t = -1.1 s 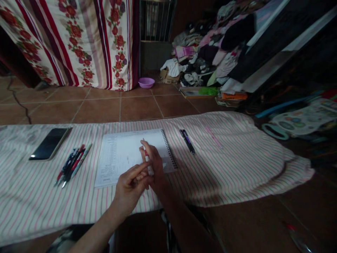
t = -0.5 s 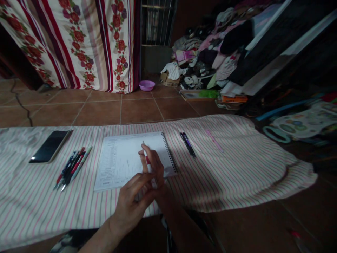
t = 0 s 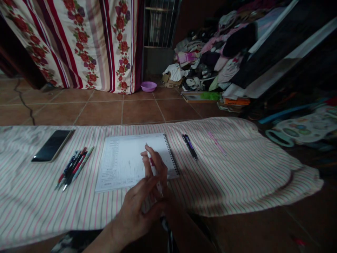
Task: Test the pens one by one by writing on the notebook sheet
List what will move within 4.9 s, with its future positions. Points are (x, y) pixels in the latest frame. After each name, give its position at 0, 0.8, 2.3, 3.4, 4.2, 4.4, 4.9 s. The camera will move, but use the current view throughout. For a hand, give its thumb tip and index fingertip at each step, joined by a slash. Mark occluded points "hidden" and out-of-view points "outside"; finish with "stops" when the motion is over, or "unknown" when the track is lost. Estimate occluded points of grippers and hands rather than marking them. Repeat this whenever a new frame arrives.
white pen with red grip: (155, 171) (165, 153) (151, 166) (154, 166) (168, 154) (169, 155) (191, 156)
left hand: (160, 200)/(161, 178) (154, 199)/(161, 181) (156, 187)/(161, 171) (155, 193)/(158, 169) (151, 182)/(156, 178) (151, 182)/(156, 178) (152, 181)/(156, 175)
right hand: (147, 159)/(145, 148) (157, 148)/(151, 149) (145, 157)/(142, 148) (144, 157)/(143, 150) (159, 153)/(157, 158) (160, 153)/(158, 158) (179, 153)/(170, 156)

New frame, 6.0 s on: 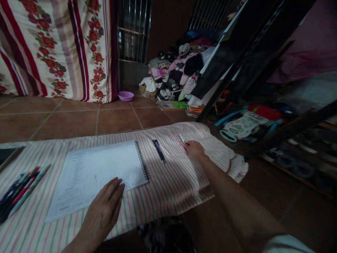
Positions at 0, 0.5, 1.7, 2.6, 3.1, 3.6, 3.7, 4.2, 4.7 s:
pale blue-green patterned pen: (31, 188) (31, 188) (31, 188) (50, 174) (40, 173) (69, 163) (73, 163) (84, 164) (91, 170)
left hand: (120, 197)/(126, 185) (119, 198)/(125, 186) (64, 184)/(72, 178) (36, 187)/(43, 183) (34, 179)/(42, 172) (65, 164)/(59, 164) (70, 165)/(65, 163) (85, 164)/(83, 162) (99, 166)/(98, 164)
right hand: (184, 145)/(185, 146) (180, 144)/(182, 144) (101, 167)/(101, 162) (90, 165)/(88, 161) (96, 162)/(94, 158) (94, 165)/(95, 160) (93, 165)/(95, 160) (101, 160)/(100, 159) (108, 162)/(108, 164)

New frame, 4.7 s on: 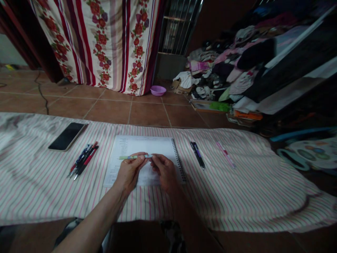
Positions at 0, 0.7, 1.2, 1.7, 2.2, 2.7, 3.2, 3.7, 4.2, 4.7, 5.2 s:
pale blue-green patterned pen: (136, 157) (142, 153) (139, 154) (144, 151) (147, 153) (150, 149) (149, 149) (148, 150) (149, 152) (148, 155) (148, 156)
left hand: (145, 155)/(144, 153) (150, 153)/(148, 151) (147, 152)/(146, 152) (154, 164)/(155, 161) (141, 158)/(140, 147) (140, 155)/(138, 148) (140, 154)/(137, 150) (137, 156)/(137, 152) (139, 158)/(142, 154) (144, 160)/(146, 154) (144, 161)/(146, 156)
right hand: (153, 155)/(151, 156) (157, 150)/(155, 155) (155, 150)/(153, 154) (160, 148)/(158, 149) (160, 149)/(157, 148) (167, 146)/(166, 145) (165, 146)/(164, 144) (163, 147)/(161, 143) (158, 151)/(157, 145) (153, 151)/(150, 149) (155, 150)/(151, 149)

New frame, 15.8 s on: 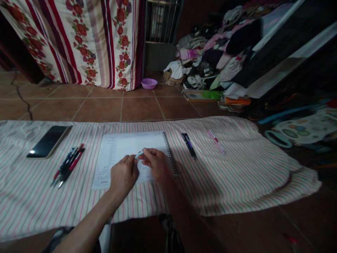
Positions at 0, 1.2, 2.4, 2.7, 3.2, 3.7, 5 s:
right hand: (142, 148)/(143, 152) (143, 148)/(143, 151) (147, 146)/(144, 149) (146, 146)/(144, 149) (147, 146)/(145, 148) (148, 147)/(148, 147) (152, 148)/(151, 147)

